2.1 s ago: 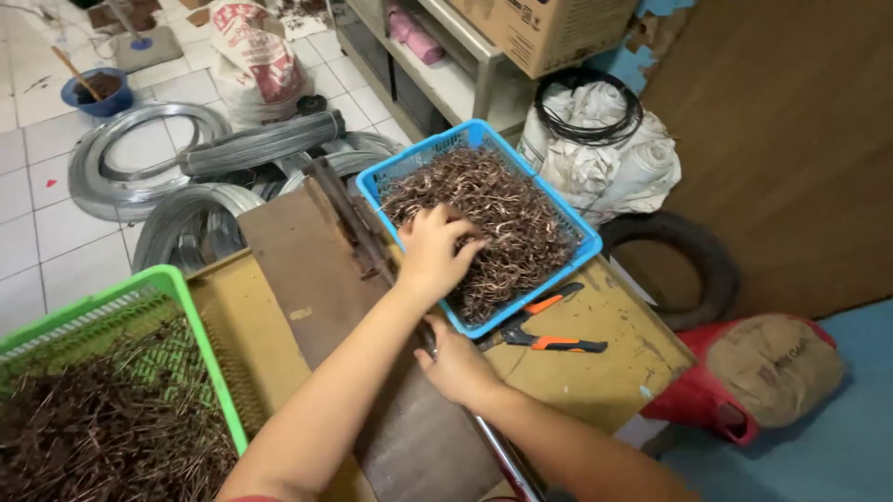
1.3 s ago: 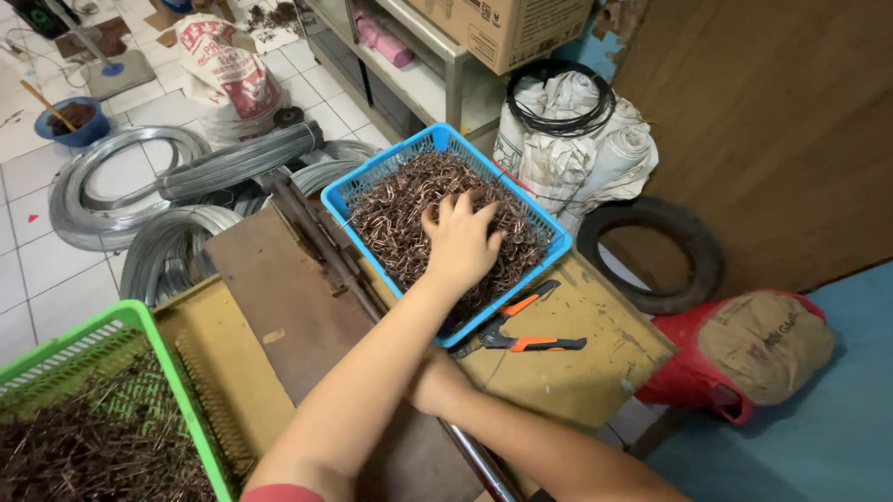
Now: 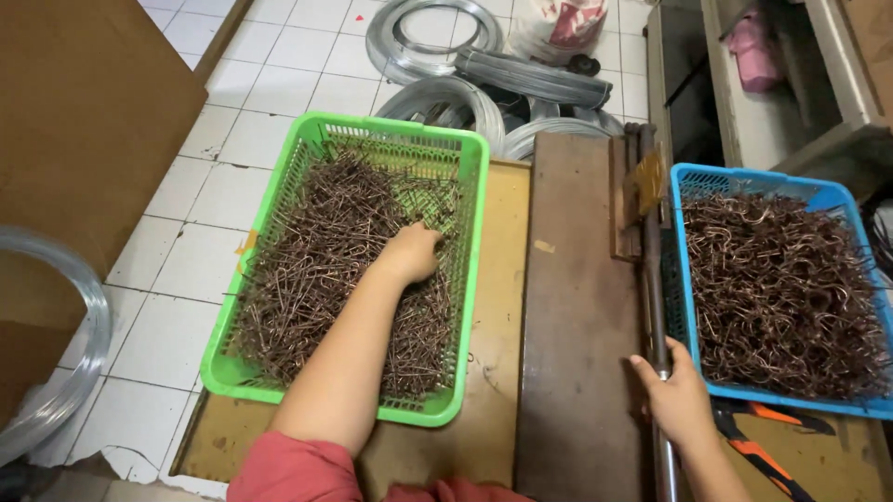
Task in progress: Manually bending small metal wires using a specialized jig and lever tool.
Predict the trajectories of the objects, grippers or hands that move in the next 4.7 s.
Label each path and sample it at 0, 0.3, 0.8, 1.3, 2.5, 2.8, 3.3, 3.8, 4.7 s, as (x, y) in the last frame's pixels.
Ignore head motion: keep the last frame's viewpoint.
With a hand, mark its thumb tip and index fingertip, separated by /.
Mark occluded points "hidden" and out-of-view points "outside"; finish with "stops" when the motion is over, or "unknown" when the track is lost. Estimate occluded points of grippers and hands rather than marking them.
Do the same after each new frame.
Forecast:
long metal bending lever: (656, 335) (659, 334) (659, 332) (659, 332) (731, 311) (724, 310) (726, 316) (699, 332) (679, 333)
small copper wire piece: hidden hidden hidden (455, 224) (620, 210) (629, 211) (627, 201) (638, 207) (636, 207)
left hand: (423, 260)/(445, 237) (431, 254)/(437, 251) (447, 214)/(457, 215) (457, 236)/(461, 223) (609, 209)/(604, 202) (616, 206)/(622, 204) (615, 202)/(613, 200) (629, 207)/(625, 203) (627, 204)/(618, 209)
right hand: (634, 358)/(660, 341) (636, 357)/(662, 340) (635, 356)/(660, 339) (634, 356)/(655, 342) (710, 332)/(726, 278) (703, 340)/(717, 283) (705, 336)/(723, 279) (679, 350)/(698, 302) (668, 344)/(682, 302)

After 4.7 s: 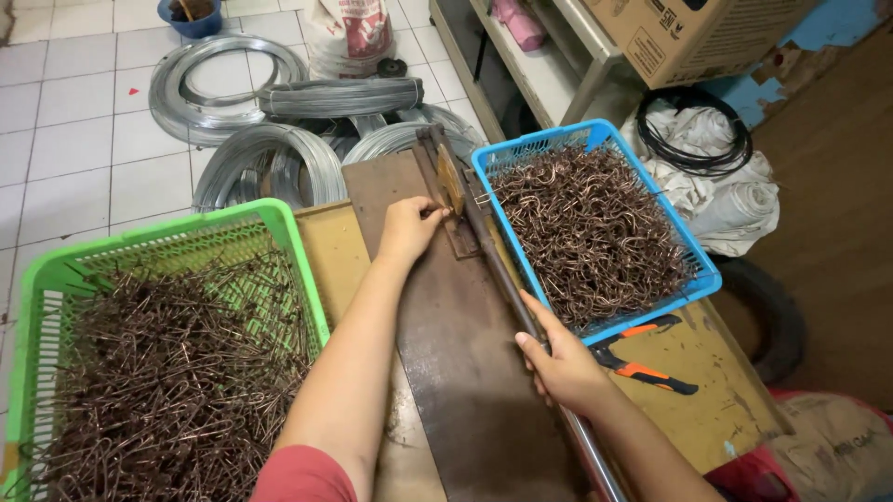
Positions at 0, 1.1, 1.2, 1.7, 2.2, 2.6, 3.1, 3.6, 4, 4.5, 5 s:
long metal bending lever: (527, 321) (518, 337) (518, 336) (521, 334) (518, 336) (520, 337) (522, 337) (520, 334) (534, 324) (519, 336) (517, 337)
left hand: (446, 210)/(442, 215) (589, 313)/(594, 278) (595, 321)/(601, 276) (594, 323)/(600, 268) (588, 320)/(601, 261) (592, 321)/(601, 261) (492, 244)/(467, 202) (434, 221)/(443, 210) (436, 217)/(439, 218) stops
right hand: (521, 338)/(521, 288) (513, 361)/(556, 290) (511, 363)/(538, 290) (512, 361)/(530, 299) (515, 356)/(536, 299) (518, 357)/(535, 297) (517, 357)/(529, 289) (512, 354)/(514, 301) (525, 359)/(522, 288) (512, 364)/(511, 302) (513, 361)/(513, 301)

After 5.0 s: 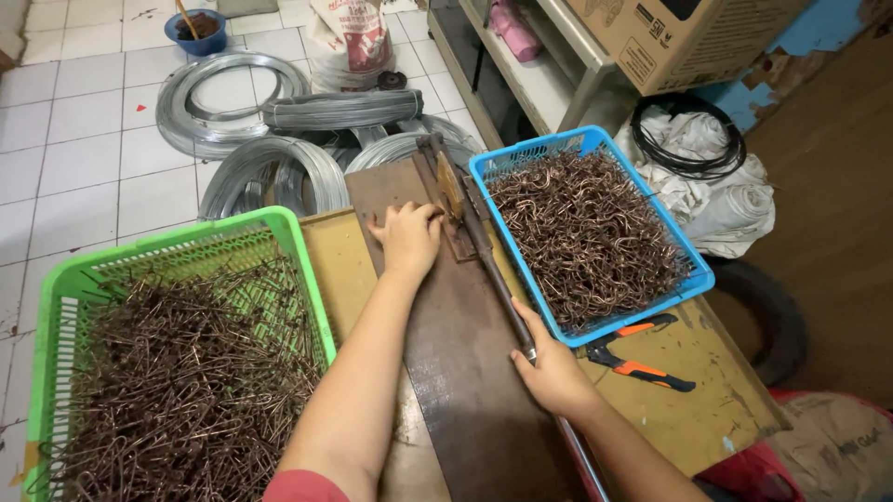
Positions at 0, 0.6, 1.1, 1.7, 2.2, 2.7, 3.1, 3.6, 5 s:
long metal bending lever: (520, 332) (521, 333) (521, 331) (520, 329) (540, 299) (541, 310) (525, 330) (526, 332) (517, 334)
small copper wire piece: (446, 218) (448, 218) (449, 218) (448, 219) (451, 228) (475, 278) (485, 251) (492, 251) hidden
left hand: (437, 216)/(443, 215) (439, 217)/(443, 215) (441, 217)/(443, 215) (442, 216)/(443, 217) (446, 230)/(448, 226) (462, 277)/(467, 273) (468, 257)/(476, 252) (472, 258)/(476, 254) (538, 288)/(553, 289)
right hand: (517, 355)/(515, 297) (516, 354)/(517, 297) (516, 354)/(515, 298) (513, 355)/(513, 298) (534, 323)/(554, 255) (534, 340)/(543, 280) (514, 350)/(522, 304) (518, 352)/(525, 290) (513, 350)/(517, 341)

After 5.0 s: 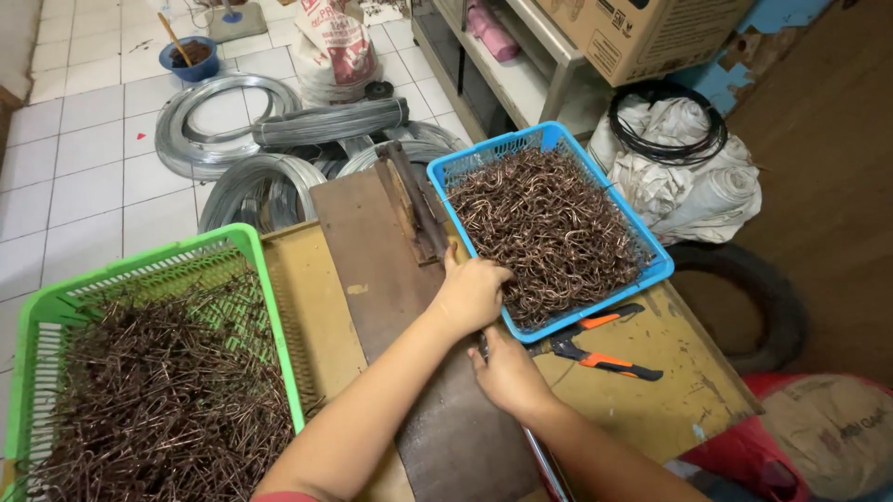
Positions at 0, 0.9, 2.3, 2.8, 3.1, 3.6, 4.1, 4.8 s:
small copper wire piece: hidden hidden hidden (186, 313) (229, 309) (249, 305) (379, 247) (409, 229)
left hand: (490, 285)/(508, 285) (219, 348)/(218, 307) (198, 334)/(198, 318) (170, 307)/(177, 305) (236, 313)/(242, 306) (256, 312)/(256, 303) (371, 256)/(366, 268) (395, 235)/(397, 237)
right hand: (473, 348)/(479, 339) (469, 349)/(474, 292) stops

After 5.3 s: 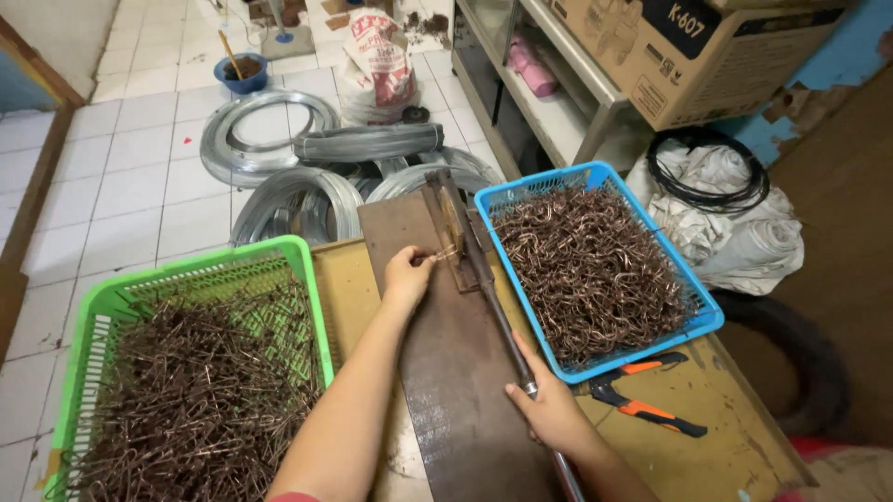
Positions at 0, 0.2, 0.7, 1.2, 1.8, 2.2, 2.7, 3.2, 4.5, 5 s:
long metal bending lever: (520, 364) (520, 365) (537, 352) (532, 358) (522, 364) (522, 366) (522, 368) (520, 372) stops
left hand: (433, 258)/(435, 255) (425, 263)/(435, 247) (434, 258)/(442, 251) (453, 255)/(453, 248) (453, 255)/(455, 246) (452, 256)/(453, 253) (450, 258)/(452, 256) (525, 310)/(546, 292) (581, 347)/(577, 284) (579, 345)/(577, 282)
right hand: (507, 389)/(515, 328) (507, 388)/(515, 328) (528, 377)/(527, 306) (521, 383)/(519, 315) (511, 390)/(514, 326) (510, 391)/(515, 326) (512, 390)/(511, 327) (512, 391)/(570, 325) (510, 391)/(530, 329) (510, 395)/(533, 331)

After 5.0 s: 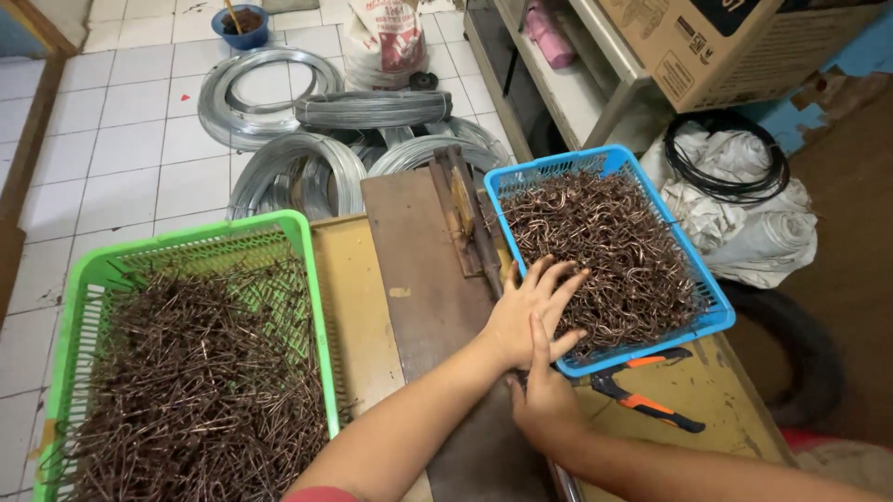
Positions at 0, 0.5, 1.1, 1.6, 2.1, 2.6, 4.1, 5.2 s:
small copper wire piece: (462, 237) (462, 237) (459, 234) (457, 232) (453, 230) (455, 232) (484, 262) hidden
left hand: (584, 334)/(587, 269) (587, 334)/(588, 268) (506, 278)/(500, 260) (445, 235)/(453, 228) (444, 234)/(446, 229) (446, 232)/(450, 231) (468, 275)/(470, 268) (529, 273)/(535, 235)
right hand: (510, 379)/(537, 316) (516, 374)/(540, 314) (516, 378)/(552, 310) (510, 380)/(520, 328) (508, 370)/(523, 348) (517, 376)/(528, 322) (514, 373)/(518, 323) (510, 370)/(514, 325)

